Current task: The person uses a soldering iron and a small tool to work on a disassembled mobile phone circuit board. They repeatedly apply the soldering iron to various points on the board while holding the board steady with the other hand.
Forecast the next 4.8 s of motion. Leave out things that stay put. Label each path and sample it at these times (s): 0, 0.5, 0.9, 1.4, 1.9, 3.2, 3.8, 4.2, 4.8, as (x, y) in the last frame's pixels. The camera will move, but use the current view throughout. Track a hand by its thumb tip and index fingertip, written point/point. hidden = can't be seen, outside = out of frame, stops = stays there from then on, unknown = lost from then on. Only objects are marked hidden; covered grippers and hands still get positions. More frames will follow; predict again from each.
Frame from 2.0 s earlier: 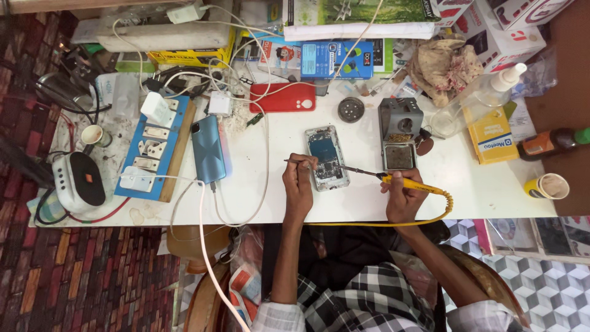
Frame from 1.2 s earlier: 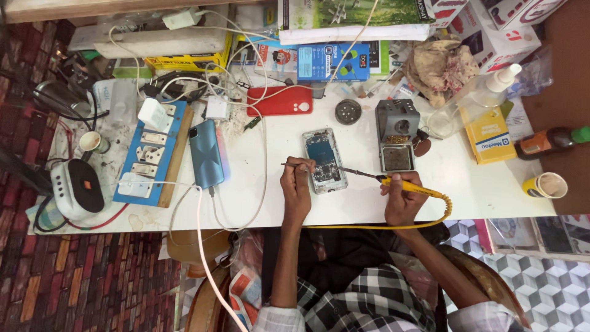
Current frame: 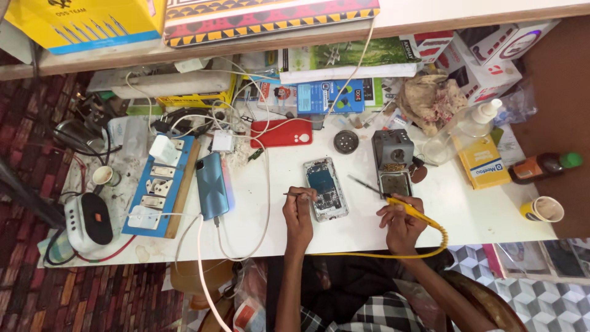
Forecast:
yellow soldering iron: (394, 201) (398, 202) (400, 204) (392, 210) (385, 217) (385, 226) (382, 226) stops
thin metal tweezers: (301, 195) (299, 197) (288, 196) (288, 200) (292, 177) (309, 190) (296, 194) (286, 198) (298, 183)
left hand: (303, 193)/(311, 197) (300, 194)/(308, 192) (287, 195)/(293, 189) (281, 195)/(286, 186) (306, 175)/(302, 167) (321, 224)/(299, 183) (304, 202)/(296, 185) (267, 188)/(276, 178) (285, 175)/(298, 170)
right hand: (400, 203)/(397, 199) (399, 207)/(401, 199) (401, 211)/(399, 213) (392, 213)/(389, 215) (384, 219)/(381, 209) (374, 241)/(382, 217) (379, 230)/(381, 221) (379, 225)/(376, 219) (380, 224)/(376, 221)

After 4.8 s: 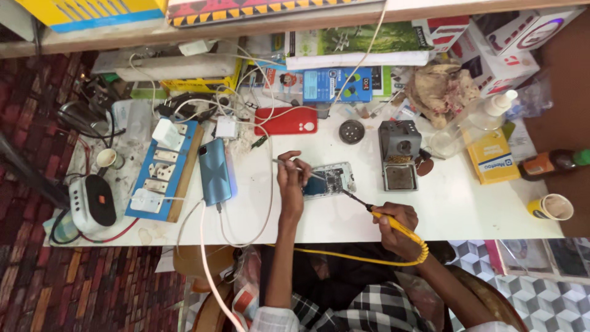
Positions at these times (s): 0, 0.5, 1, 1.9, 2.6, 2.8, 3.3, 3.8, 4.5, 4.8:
yellow soldering iron: (379, 215) (379, 215) (380, 215) (382, 201) (381, 212) (381, 210) (378, 211) (390, 198) (392, 193) (393, 195)
thin metal tweezers: (300, 170) (312, 174) (307, 173) (303, 179) stops
left hand: (287, 160)/(300, 156) (304, 166)/(316, 174) (302, 167)/(312, 171) (303, 173)/(311, 172) (300, 173)/(307, 176) stops
right hand: (381, 213)/(377, 210) (380, 213)/(376, 210) (379, 211)/(376, 208) (381, 208)/(383, 196) (384, 209)/(380, 204) (384, 207)/(381, 201) (379, 207)/(377, 204) (394, 193)/(389, 196) (405, 188)/(395, 191) (406, 189)/(396, 193)

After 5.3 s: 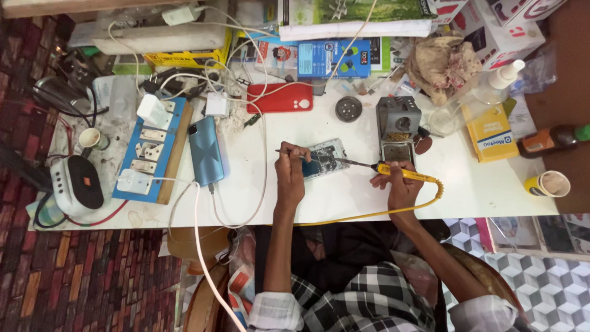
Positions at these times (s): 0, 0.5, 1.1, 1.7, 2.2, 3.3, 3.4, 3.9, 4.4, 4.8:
right hand: (395, 163)/(386, 167) (397, 164)/(389, 170) (399, 167)/(392, 173) (399, 168)/(393, 172) (399, 166)/(392, 177) (399, 165)/(392, 174) (403, 162)/(389, 168) (406, 168)/(389, 173) (407, 160)/(390, 167) (390, 160)/(383, 167)

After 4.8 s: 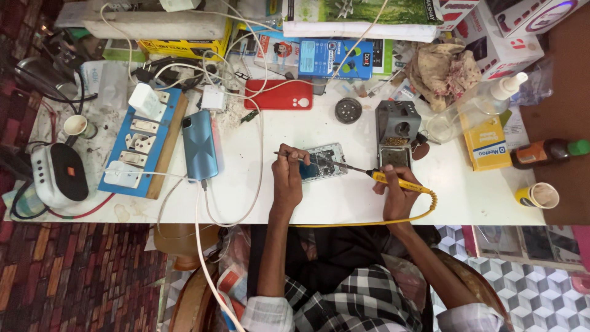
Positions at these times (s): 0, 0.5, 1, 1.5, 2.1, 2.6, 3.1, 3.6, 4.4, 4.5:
right hand: (390, 167)/(382, 173) (381, 175)/(387, 163) (402, 165)/(390, 171) (395, 165)/(384, 169) (396, 165)/(385, 173) (396, 165)/(387, 175) (397, 166)/(390, 177) (396, 163)/(387, 173) (377, 172)/(387, 162) (377, 173)/(385, 164)

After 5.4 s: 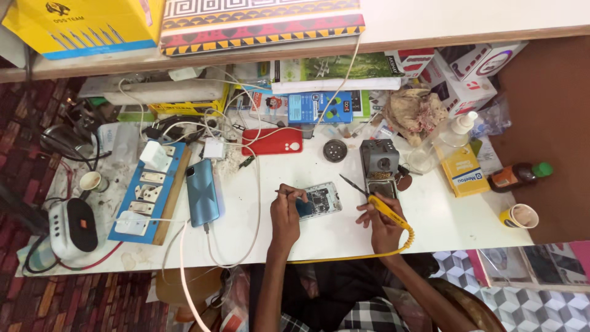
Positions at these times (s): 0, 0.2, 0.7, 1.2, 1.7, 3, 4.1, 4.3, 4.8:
yellow soldering iron: (376, 201) (378, 206) (382, 204) (390, 202) (389, 202) (384, 204) stops
right hand: (371, 206)/(375, 196) (370, 208)/(379, 206) (381, 211)/(382, 196) (397, 192)/(387, 201) (395, 191)/(391, 208) (383, 193)/(376, 202) (385, 191)/(375, 199) stops

